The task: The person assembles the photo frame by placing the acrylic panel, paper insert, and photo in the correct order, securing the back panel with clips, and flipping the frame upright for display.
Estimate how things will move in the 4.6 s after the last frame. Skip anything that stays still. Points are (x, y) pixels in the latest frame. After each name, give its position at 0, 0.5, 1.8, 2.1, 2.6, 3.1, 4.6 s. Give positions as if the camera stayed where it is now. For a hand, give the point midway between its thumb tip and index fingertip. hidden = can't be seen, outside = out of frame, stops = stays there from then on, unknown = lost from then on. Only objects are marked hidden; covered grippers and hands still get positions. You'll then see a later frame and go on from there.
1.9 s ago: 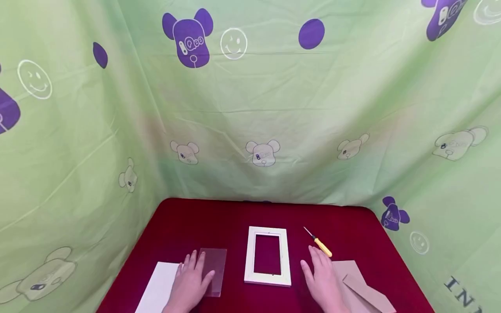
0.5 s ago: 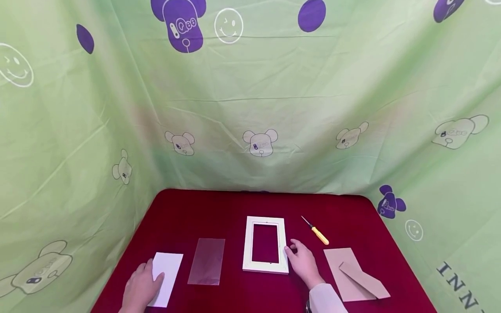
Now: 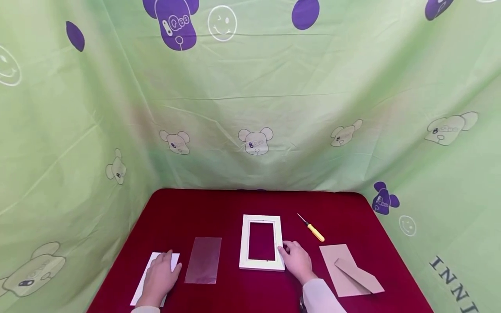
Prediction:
clear acrylic panel: (204, 260) (204, 260) (207, 260) (206, 259) (204, 259) (203, 253) (217, 236)
left hand: (177, 260) (189, 258) (199, 265) (198, 262) (194, 261) (195, 258) (209, 239)

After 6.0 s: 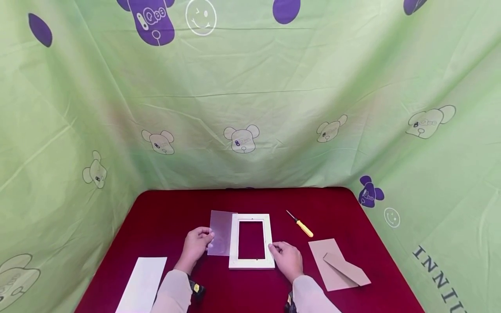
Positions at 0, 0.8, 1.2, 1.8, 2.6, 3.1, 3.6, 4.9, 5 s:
clear acrylic panel: (223, 233) (233, 233) (236, 233) (239, 235) (241, 236) (243, 235) (245, 236) (251, 237) (251, 237)
left hand: (217, 235) (226, 235) (229, 235) (232, 236) (235, 239) (237, 237) (239, 239) (245, 239) (245, 239)

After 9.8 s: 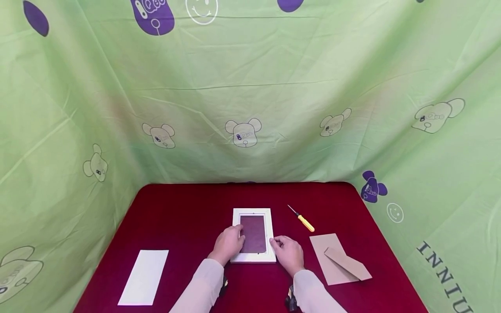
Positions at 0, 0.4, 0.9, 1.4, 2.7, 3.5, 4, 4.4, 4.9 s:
left hand: (248, 234) (247, 236) (245, 240) (234, 244) (208, 248) (199, 251) (192, 252) (182, 254) (170, 255)

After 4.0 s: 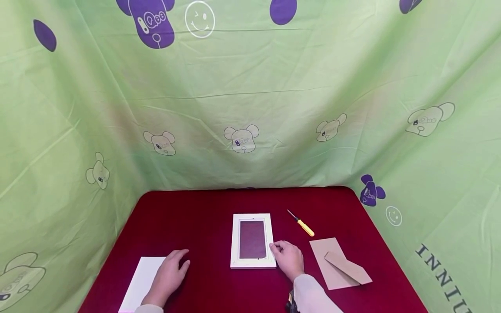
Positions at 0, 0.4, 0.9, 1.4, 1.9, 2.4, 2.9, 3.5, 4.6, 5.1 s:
left hand: (192, 258) (182, 259) (170, 261) (158, 264) (150, 267) (148, 264) (145, 265) (137, 267) (141, 279) (141, 279)

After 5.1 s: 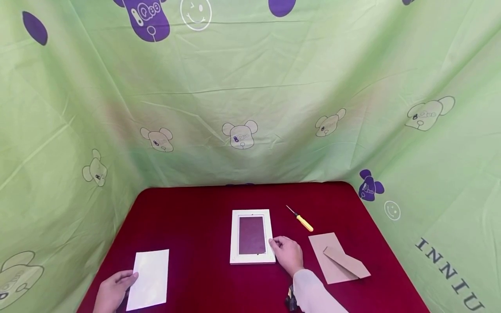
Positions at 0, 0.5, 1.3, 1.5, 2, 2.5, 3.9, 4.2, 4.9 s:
white paper sheet: (149, 278) (151, 276) (158, 271) (161, 270) (165, 264) (173, 261) (195, 250) (199, 248) (208, 240)
left hand: (138, 276) (140, 274) (147, 269) (150, 267) (154, 261) (163, 258) (187, 246) (191, 243) (200, 236)

